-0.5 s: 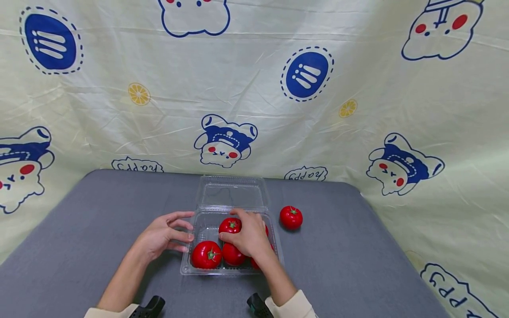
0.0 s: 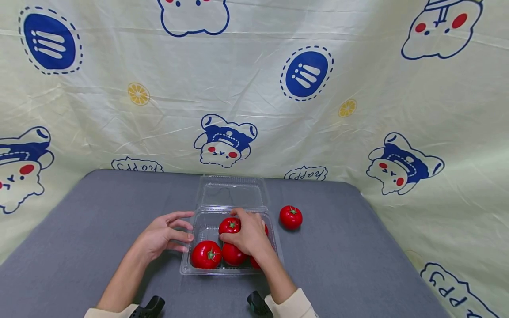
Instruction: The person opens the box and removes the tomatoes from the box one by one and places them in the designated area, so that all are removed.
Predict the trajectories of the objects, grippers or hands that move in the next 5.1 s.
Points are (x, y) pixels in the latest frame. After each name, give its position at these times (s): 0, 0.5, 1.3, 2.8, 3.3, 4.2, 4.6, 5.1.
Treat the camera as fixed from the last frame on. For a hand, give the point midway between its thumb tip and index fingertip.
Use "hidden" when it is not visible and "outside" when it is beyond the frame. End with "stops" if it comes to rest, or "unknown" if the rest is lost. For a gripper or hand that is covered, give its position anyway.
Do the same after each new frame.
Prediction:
red tomato: (231, 230) (230, 229) (230, 229) (239, 213) (245, 210) (263, 208) (277, 208) (287, 209)
right hand: (236, 224) (236, 226) (236, 224) (246, 207) (251, 206) (270, 203) (283, 203) (294, 203)

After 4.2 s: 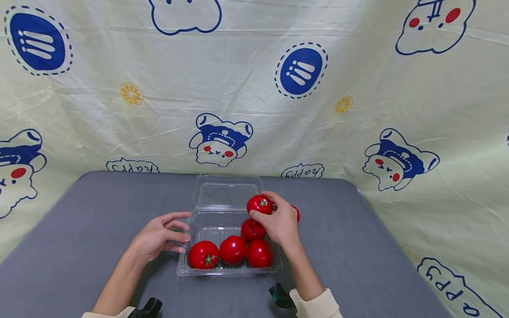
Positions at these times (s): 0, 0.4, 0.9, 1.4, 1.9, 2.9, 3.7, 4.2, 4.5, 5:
red tomato: (259, 207) (274, 207) (283, 208) (292, 205) (304, 204) (313, 210) (311, 213) stops
right hand: (266, 202) (280, 201) (290, 201) (300, 199) (312, 196) (322, 202) (320, 206) stops

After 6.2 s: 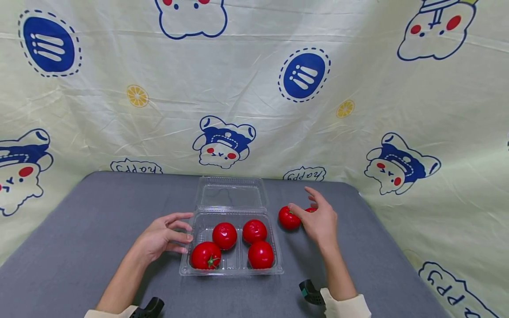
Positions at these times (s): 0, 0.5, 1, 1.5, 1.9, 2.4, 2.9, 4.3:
right hand: (308, 195) (286, 200) (267, 209) (261, 216) (259, 222) (257, 227) stops

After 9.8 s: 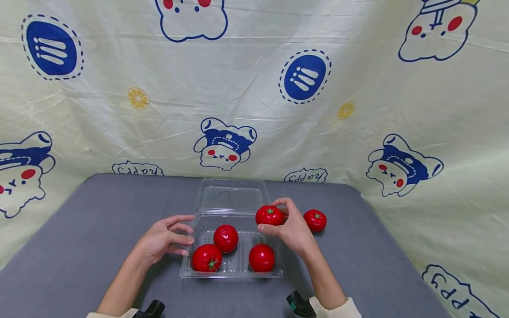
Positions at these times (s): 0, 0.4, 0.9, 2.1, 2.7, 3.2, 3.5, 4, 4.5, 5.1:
red tomato: (270, 218) (270, 216) (278, 215) (330, 211) (339, 216) (338, 222) stops
right hand: (276, 215) (275, 212) (282, 212) (336, 206) (345, 212) (344, 218) (344, 220) (344, 220) (343, 220) (346, 209)

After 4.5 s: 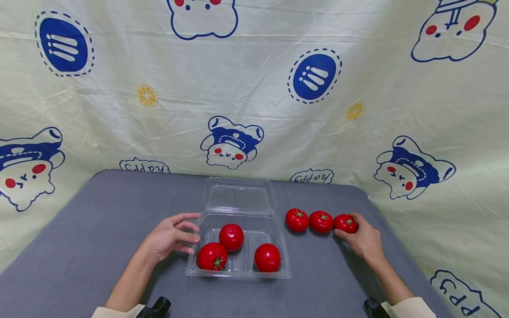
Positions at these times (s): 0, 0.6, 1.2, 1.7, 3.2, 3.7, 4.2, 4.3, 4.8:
right hand: (350, 222) (353, 211) (307, 203) (266, 214) (217, 251) stops

